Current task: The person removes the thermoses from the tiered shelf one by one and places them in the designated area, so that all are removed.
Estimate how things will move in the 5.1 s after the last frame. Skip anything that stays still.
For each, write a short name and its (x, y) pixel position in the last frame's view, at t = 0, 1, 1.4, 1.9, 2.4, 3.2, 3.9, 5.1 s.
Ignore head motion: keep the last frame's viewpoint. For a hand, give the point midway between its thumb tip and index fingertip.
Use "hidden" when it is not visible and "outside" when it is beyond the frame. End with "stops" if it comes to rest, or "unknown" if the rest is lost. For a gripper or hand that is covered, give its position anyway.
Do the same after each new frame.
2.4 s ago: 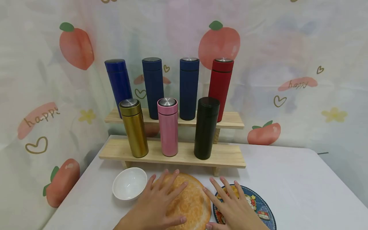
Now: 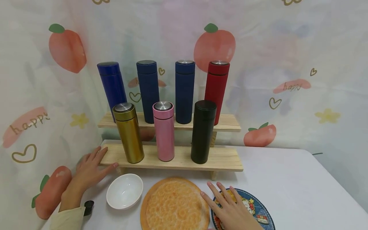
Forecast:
black thermos: (202, 132) (202, 132) (202, 132) (202, 132) (203, 132) (224, 123) (265, 124) (250, 134)
right hand: (209, 210) (200, 162) (214, 127) (216, 126) (210, 133) (231, 124) (270, 125) (256, 135)

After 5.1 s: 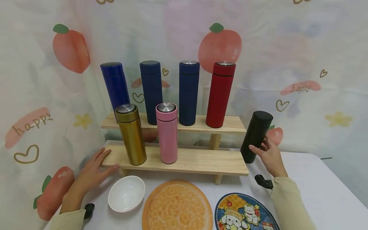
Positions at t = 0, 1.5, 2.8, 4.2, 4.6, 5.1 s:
pink thermos: (168, 134) (168, 134) (168, 134) (173, 135) (183, 136) (201, 133)
right hand: (262, 138) (270, 122) (186, 132) (180, 135) (191, 136) (209, 132)

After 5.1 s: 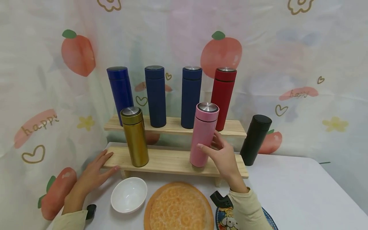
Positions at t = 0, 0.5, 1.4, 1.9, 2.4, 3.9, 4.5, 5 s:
pink thermos: (203, 135) (229, 131) (265, 128) (280, 132) (276, 140) (263, 142) stops
right hand: (211, 135) (235, 131) (269, 129) (286, 131) (284, 139) (287, 142) (300, 127) (272, 121)

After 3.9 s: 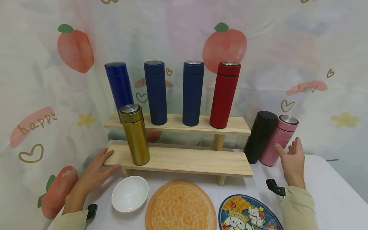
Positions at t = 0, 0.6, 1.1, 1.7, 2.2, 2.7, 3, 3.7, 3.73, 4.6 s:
right hand: (293, 139) (308, 124) (279, 118) (235, 127) (209, 139) (186, 149) (173, 147) (154, 139) (153, 139) (144, 135)

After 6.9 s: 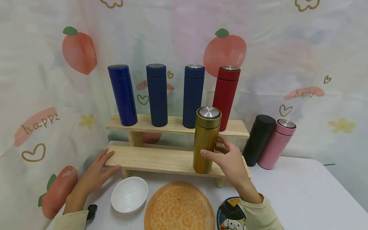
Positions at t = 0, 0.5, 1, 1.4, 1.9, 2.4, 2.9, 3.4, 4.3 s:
gold thermos: (206, 141) (226, 139) (252, 138) (267, 135) (291, 136) (307, 142) (305, 147) (299, 144) (294, 143)
right hand: (214, 140) (233, 139) (257, 138) (272, 135) (294, 136) (309, 141) (310, 146) (303, 147) (304, 148)

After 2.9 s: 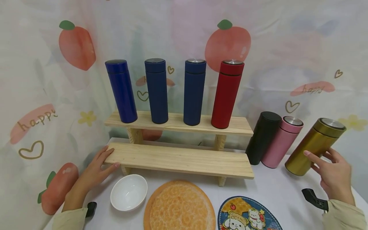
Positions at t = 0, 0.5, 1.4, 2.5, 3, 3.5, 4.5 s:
gold thermos: (314, 147) (306, 144) (301, 142) (303, 145) stops
right hand: (318, 145) (310, 146) (311, 147) (335, 135) (320, 127) (290, 127) (247, 123)

